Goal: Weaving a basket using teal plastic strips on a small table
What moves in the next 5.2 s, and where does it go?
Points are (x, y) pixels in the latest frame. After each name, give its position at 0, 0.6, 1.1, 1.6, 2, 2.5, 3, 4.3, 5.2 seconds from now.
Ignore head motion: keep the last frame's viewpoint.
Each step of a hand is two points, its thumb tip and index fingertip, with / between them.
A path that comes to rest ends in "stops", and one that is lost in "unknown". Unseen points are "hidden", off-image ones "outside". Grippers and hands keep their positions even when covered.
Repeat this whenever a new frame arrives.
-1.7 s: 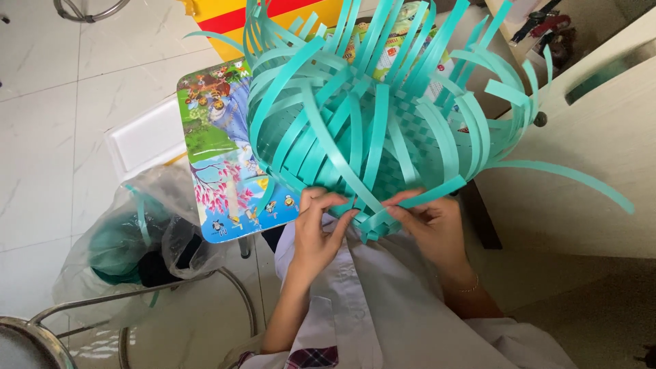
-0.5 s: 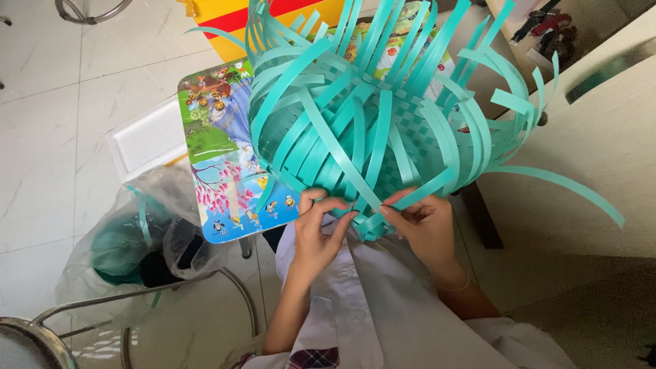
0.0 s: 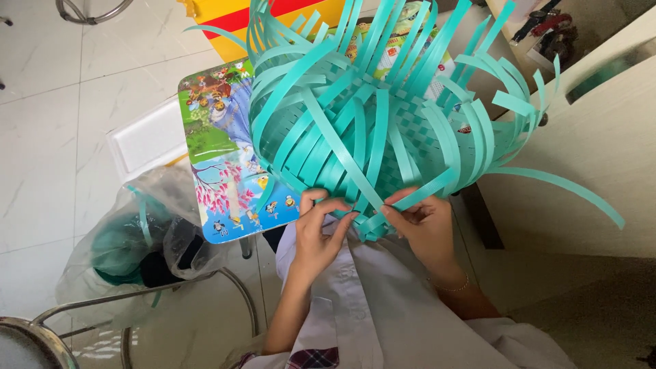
left hand: (353, 210)/(346, 207) (358, 210)/(349, 183) (347, 212)/(362, 205) (364, 209)/(352, 176) (364, 211)/(348, 175) (368, 214)/(344, 180) (363, 211)/(362, 208) (378, 213)/(356, 178) (358, 203)/(360, 190)
right hand: (384, 208)/(388, 202) (382, 205)/(384, 192) (378, 208)/(381, 195) (380, 207)/(381, 192) (378, 209)/(385, 196) (378, 205)/(390, 214) (383, 213)/(392, 194) (394, 210)/(394, 216) (384, 201)/(392, 214)

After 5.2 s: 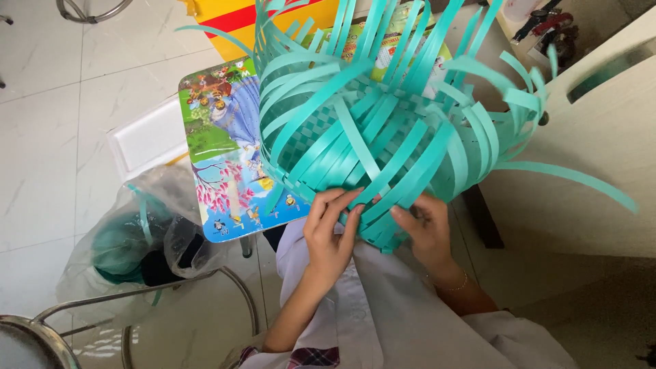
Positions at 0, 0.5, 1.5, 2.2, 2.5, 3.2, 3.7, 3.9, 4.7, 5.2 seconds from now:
left hand: (358, 202)/(361, 188) (351, 200)/(361, 185) (365, 218)/(367, 203) (367, 217)/(371, 199) (365, 215)/(364, 190) (368, 213)/(362, 192) (373, 215)/(376, 196) (374, 214)/(374, 189) (370, 215)/(360, 190) (373, 219)/(380, 200)
right hand: (385, 200)/(393, 213) (383, 226)/(403, 177) (390, 217)/(401, 184) (394, 207)/(396, 195) (397, 205)/(396, 185) (398, 210)/(398, 191) (396, 208)/(397, 195) (404, 214)/(406, 199) (403, 209)/(400, 196) (394, 213)/(401, 184)

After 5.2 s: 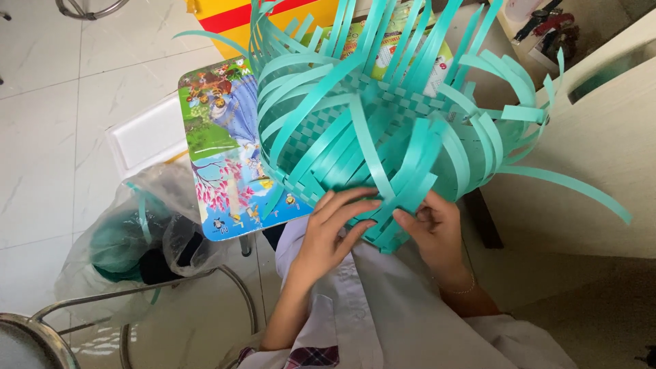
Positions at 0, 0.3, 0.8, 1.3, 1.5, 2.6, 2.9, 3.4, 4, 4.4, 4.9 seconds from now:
left hand: (375, 218)/(382, 199) (370, 227)/(383, 202) (341, 211)/(342, 194) (350, 202)/(340, 214) (349, 204)/(317, 208) (341, 207)/(332, 211) (340, 215)/(325, 214) (348, 208)/(327, 205) (345, 205)/(344, 207) (346, 204)/(350, 199) (346, 206)/(342, 186)
right hand: (395, 212)/(403, 183) (391, 211)/(391, 198) (417, 194)/(424, 210) (409, 193)/(419, 176) (434, 187)/(427, 200) (375, 209)/(356, 207) (357, 214)/(351, 208) (367, 202)/(365, 199) (360, 211)/(360, 205) (362, 203)/(370, 208) (368, 203)/(372, 206)

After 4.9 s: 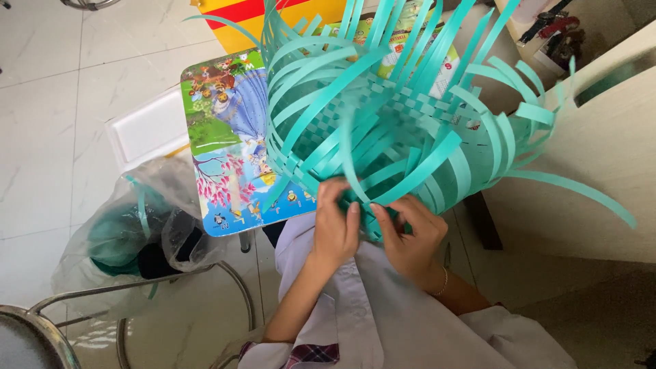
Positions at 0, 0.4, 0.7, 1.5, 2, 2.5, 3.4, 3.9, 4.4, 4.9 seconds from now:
left hand: (352, 204)/(349, 183) (340, 215)/(331, 196) (348, 224)/(348, 221) (354, 192)/(330, 176) (347, 193)/(324, 182) (354, 195)/(333, 188) (351, 197)/(330, 198) (352, 201)/(331, 201) (355, 204)/(333, 204) (359, 199)/(342, 196)
right hand: (375, 201)/(379, 204) (389, 189)/(392, 197) (386, 185)/(393, 191) (409, 193)/(404, 191) (399, 214)/(435, 183) (384, 209)/(397, 178) (412, 219)/(422, 209) (403, 221)/(423, 179) (402, 207)/(410, 199) (373, 221)/(381, 165)

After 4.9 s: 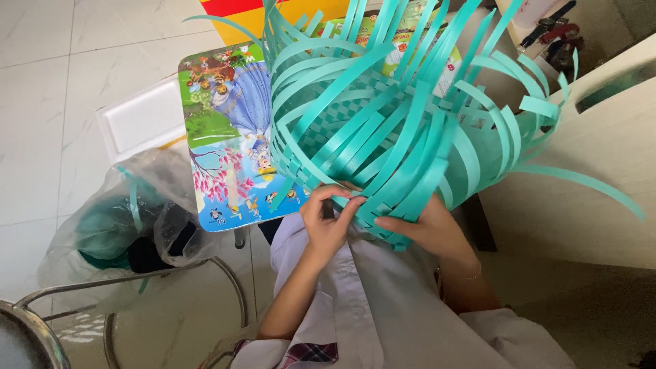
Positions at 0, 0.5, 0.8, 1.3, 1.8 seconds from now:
left hand: (365, 197)/(348, 194) (366, 198)/(354, 195) (362, 196)/(353, 194) (364, 193)/(355, 191) (346, 200)/(348, 197)
right hand: (379, 221)/(389, 164) (377, 220)/(399, 160) (383, 216)/(399, 162) (363, 223)/(359, 205) (370, 209)/(367, 201)

